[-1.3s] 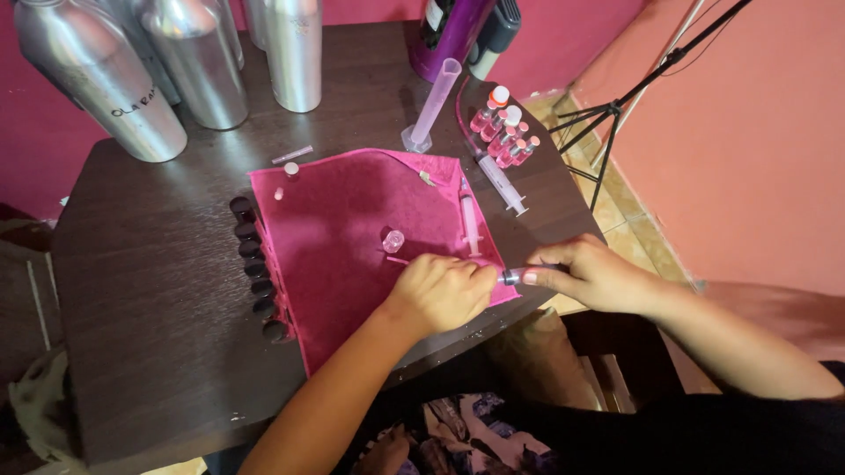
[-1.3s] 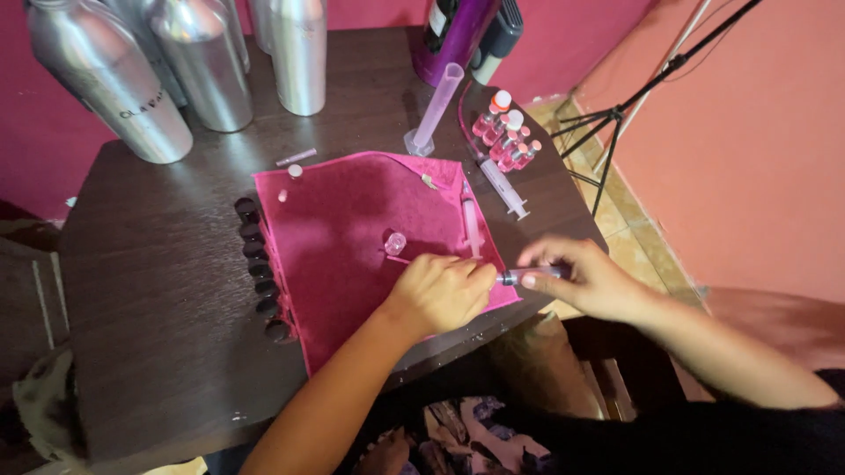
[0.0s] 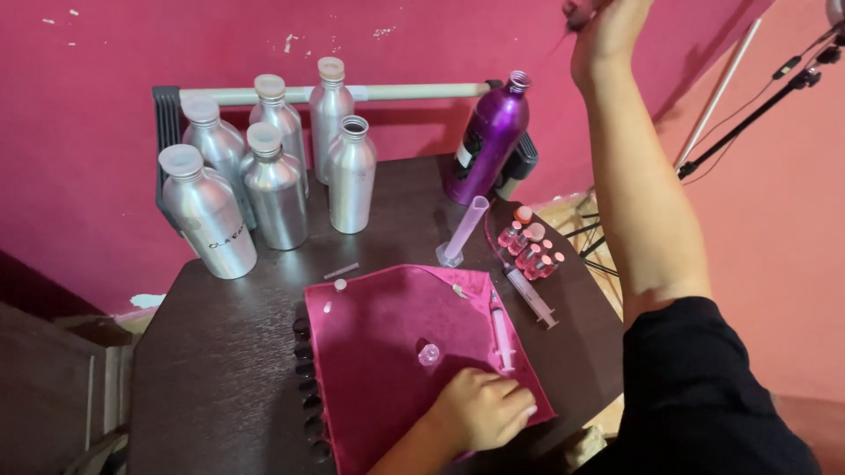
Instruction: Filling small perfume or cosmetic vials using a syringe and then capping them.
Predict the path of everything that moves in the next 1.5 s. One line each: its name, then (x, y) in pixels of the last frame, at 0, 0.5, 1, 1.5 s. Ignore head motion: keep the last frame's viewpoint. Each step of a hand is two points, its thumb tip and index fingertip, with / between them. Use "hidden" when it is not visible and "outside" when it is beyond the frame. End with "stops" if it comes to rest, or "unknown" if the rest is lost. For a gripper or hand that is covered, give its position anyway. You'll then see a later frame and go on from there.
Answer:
clear plastic syringe with black plunger seal: (577, 15) (526, 52) (532, 43) (530, 49)
right hand: outside (543, 6)/(535, 13) (552, 3)/(537, 6) outside/(545, 1)

